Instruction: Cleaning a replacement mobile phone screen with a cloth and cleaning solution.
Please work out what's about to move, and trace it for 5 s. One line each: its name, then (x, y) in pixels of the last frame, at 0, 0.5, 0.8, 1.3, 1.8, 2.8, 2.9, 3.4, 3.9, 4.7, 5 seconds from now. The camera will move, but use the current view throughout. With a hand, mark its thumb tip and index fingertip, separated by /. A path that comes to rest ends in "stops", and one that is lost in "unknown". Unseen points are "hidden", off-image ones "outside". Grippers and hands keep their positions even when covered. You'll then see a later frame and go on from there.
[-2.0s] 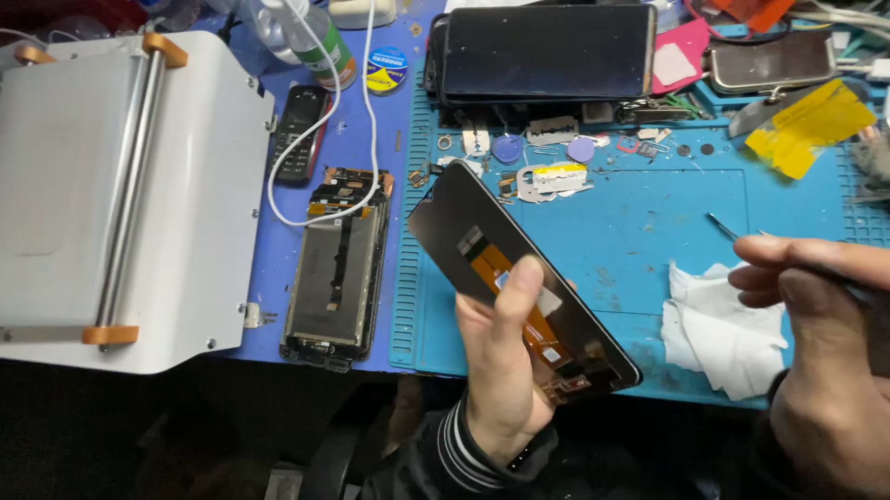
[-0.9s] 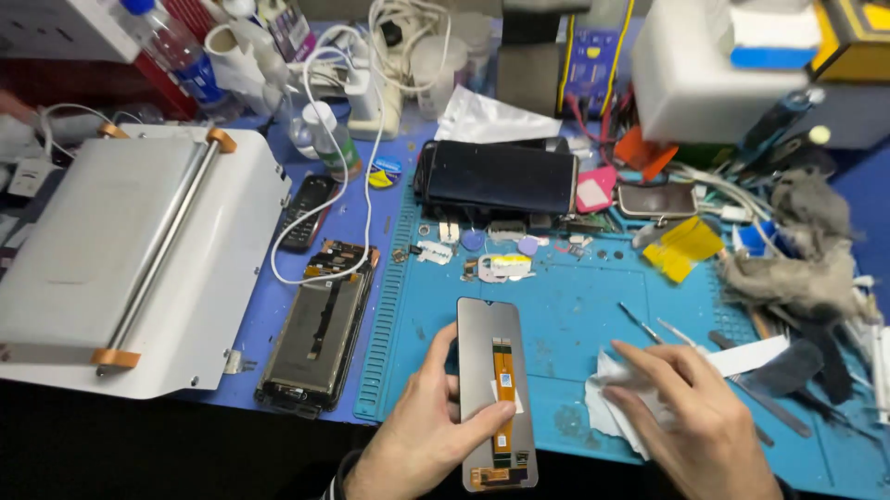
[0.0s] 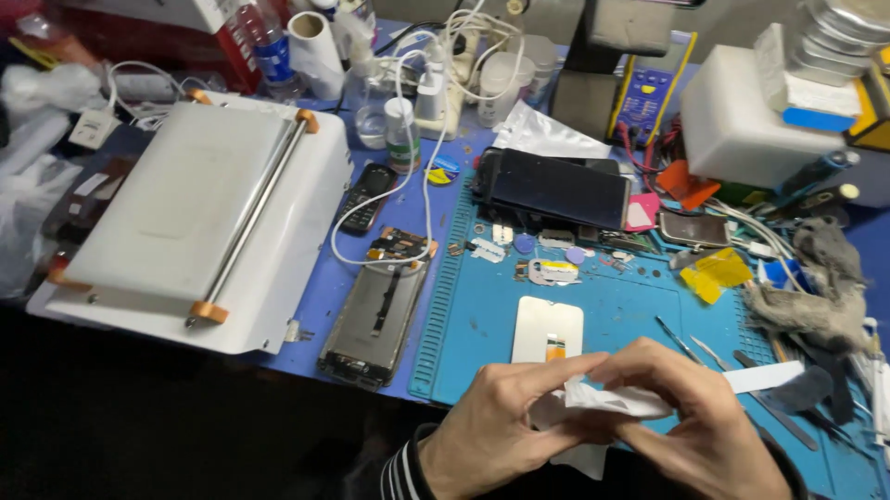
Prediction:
phone screen with orange flex cable: (545, 340) (545, 340) (545, 340) (545, 340) (545, 340) (545, 340) (545, 340) (545, 340) (545, 340) (588, 360) (597, 354)
white cleaning cloth: (598, 406) (440, 372) (421, 372) (410, 347) (433, 317) (432, 398) (426, 402) (444, 395) (602, 362) (700, 387) (699, 380)
clear spray bottle: (369, 103) (369, 103) (371, 98) (430, 40) (546, 439) (335, 21) (330, 36) (375, 115) (400, 114) stops
left hand: (596, 433)/(607, 363) (453, 375)/(450, 360) (413, 377)/(413, 357) (406, 342)/(401, 310) (411, 323)/(417, 272) (421, 378)/(411, 315) (421, 386)/(400, 317) (434, 390)/(408, 320) (575, 353)/(549, 282) (613, 383)/(554, 299) (630, 374)/(579, 285)
right hand: (625, 433)/(602, 388) (418, 210)/(414, 151) (332, 68)/(363, 31) outside (507, 391)/(476, 385) outside (339, 1)/outside (356, 79)/outside (609, 366)/(605, 347) (711, 402)/(711, 365) (705, 391)/(708, 361)

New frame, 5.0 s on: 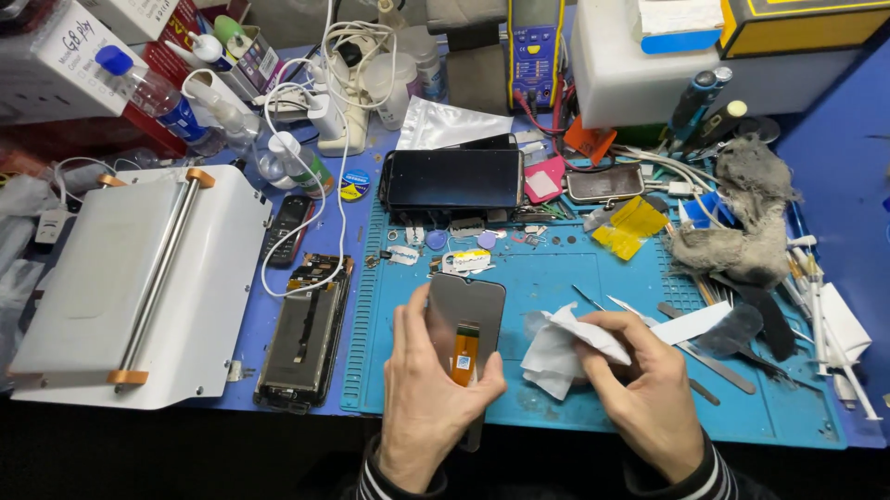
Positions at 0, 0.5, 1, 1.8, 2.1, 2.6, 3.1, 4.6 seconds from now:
phone screen with orange flex cable: (463, 347) (455, 290) (443, 278) (442, 279) (444, 281) (462, 292) (496, 321) (458, 308)
white cleaning cloth: (567, 349) (549, 333) (546, 341) (549, 360) (547, 356) (551, 364) (561, 315) (544, 333)
left hand: (491, 360)/(428, 285) (477, 288)/(423, 240) (469, 277)/(394, 228) (475, 281)/(391, 226) (475, 281)/(391, 223) (464, 269)/(428, 237) (503, 301)/(469, 262) (462, 287)/(416, 255)
right hand: (581, 357)/(580, 326) (556, 347)/(559, 321) (575, 335)/(548, 325) (554, 361)/(550, 340) (547, 364)/(544, 354) (552, 371)/(553, 372) (550, 338)/(547, 331) (539, 354)/(534, 345)

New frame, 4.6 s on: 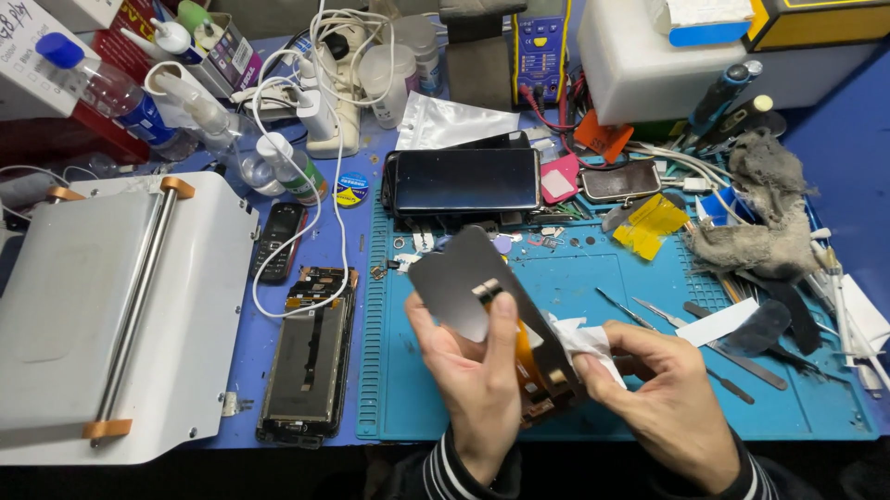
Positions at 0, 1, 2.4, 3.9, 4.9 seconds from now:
phone screen with orange flex cable: (501, 326) (551, 360) (563, 362) (590, 421) (586, 413)
white cleaning cloth: (584, 347) (610, 314) (621, 335) (675, 373) (633, 321)
left hand: (508, 305)/(452, 270) (579, 359)/(534, 307) (586, 358)/(538, 302) (609, 440)/(594, 334) (609, 430)/(595, 327)
right hand: (581, 370)/(574, 360) (600, 334)/(598, 318) (614, 356)/(612, 337) (679, 373)/(666, 373) (637, 339)/(619, 342)

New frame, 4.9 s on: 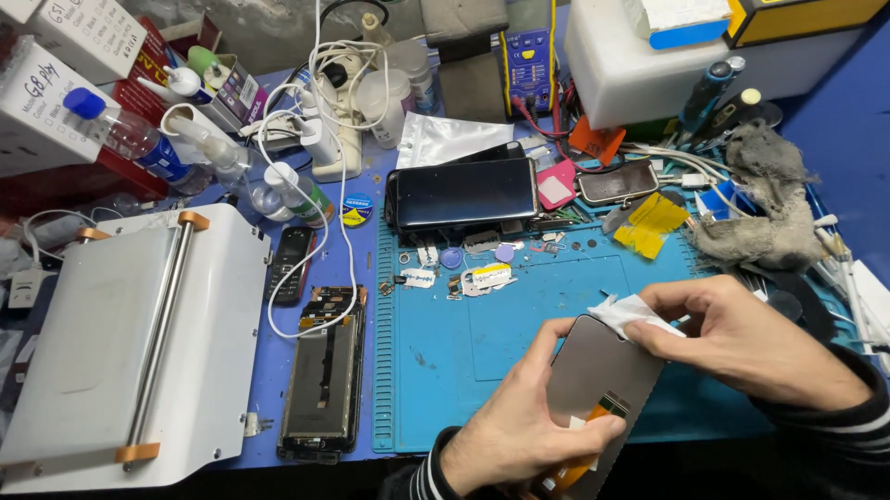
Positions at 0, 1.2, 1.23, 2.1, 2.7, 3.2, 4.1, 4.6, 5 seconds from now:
phone screen with orange flex cable: (587, 410) (461, 369) (462, 369) (474, 379) (455, 379) (466, 367) (473, 362) (472, 355) (468, 341)
white cleaning cloth: (633, 317) (573, 364) (575, 365) (591, 345) (581, 349) (588, 345) (600, 331) (593, 329) (588, 353)
left hand: (608, 426)/(592, 325) (487, 351)/(478, 307) (488, 354)/(480, 309) (496, 371)/(481, 317) (472, 373)/(466, 320) (481, 357)/(472, 310) (484, 347)/(485, 304) (481, 343)/(498, 297) (471, 323)/(479, 285)
right hand: (637, 335)/(621, 338) (564, 372)/(557, 367) (564, 374)/(556, 368) (584, 358)/(572, 340) (572, 374)/(562, 362) (578, 356)/(572, 347) (595, 347)/(588, 338) (590, 339)/(578, 331) (586, 353)/(574, 342)

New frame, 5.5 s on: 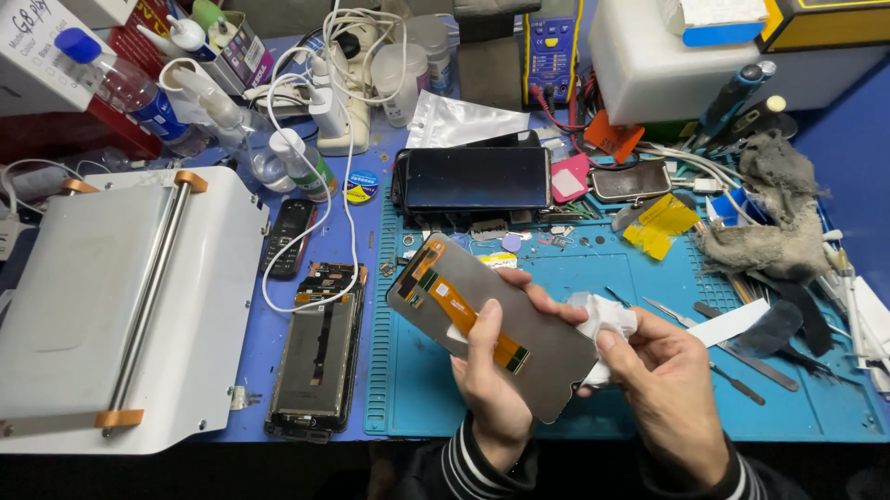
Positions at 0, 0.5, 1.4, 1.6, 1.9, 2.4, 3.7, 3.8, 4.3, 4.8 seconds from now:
phone screen with orange flex cable: (492, 328) (495, 345) (486, 307) (482, 306) (501, 310) (550, 340) (564, 357) (582, 372) (536, 327) (552, 335)
white cleaning cloth: (604, 329) (608, 321) (592, 357) (590, 361) (596, 379) (618, 312) (634, 303) (642, 265) (603, 311) (612, 320)
left hand: (495, 312)/(522, 277) (509, 332)/(523, 289) (491, 288)/(459, 264) (493, 291)/(458, 264) (510, 296)/(477, 261) (563, 329)/(536, 284) (589, 352)/(571, 289) (601, 360)/(583, 301) (559, 318)/(529, 269) (575, 330)/(545, 282)
right hand: (602, 339)/(588, 320) (607, 342)/(597, 332) (593, 377)/(587, 365) (591, 381)/(585, 365) (596, 390)/(597, 388) (605, 338)/(605, 333) (621, 315)/(620, 313) (636, 299)/(634, 296) (597, 354)/(597, 340) (608, 351)/(610, 330)

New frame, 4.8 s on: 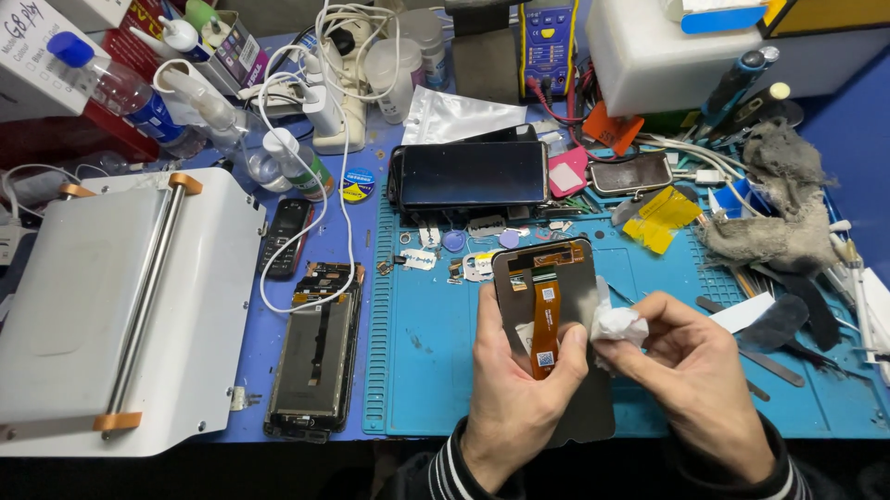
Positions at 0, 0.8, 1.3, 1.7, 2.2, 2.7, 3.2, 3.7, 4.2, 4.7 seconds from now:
phone screen with orange flex cable: (555, 342) (536, 339) (525, 340) (591, 392) (542, 346) (504, 334) (541, 351) (582, 383) (576, 375) (528, 346)
white cleaning cloth: (616, 322) (599, 329) (590, 335) (620, 271) (596, 320) (584, 349) (599, 315) (622, 271) (619, 288) (630, 290)
left hand: (579, 337)/(547, 287) (563, 332)/(527, 281) (545, 327)/(508, 279) (612, 383)/(580, 324) (561, 335)/(526, 289) (519, 315)/(479, 278) (557, 339)/(520, 290) (602, 374)/(560, 312) (593, 365)/(562, 309) (533, 325)/(518, 277)
right hand: (612, 353)/(614, 332) (593, 357)/(584, 341) (580, 362)/(571, 348) (621, 297)/(615, 288) (589, 349)/(581, 336) (571, 379)/(563, 363) (588, 351)/(580, 333) (615, 311)/(606, 290) (609, 321)/(602, 307) (667, 301)/(652, 283)

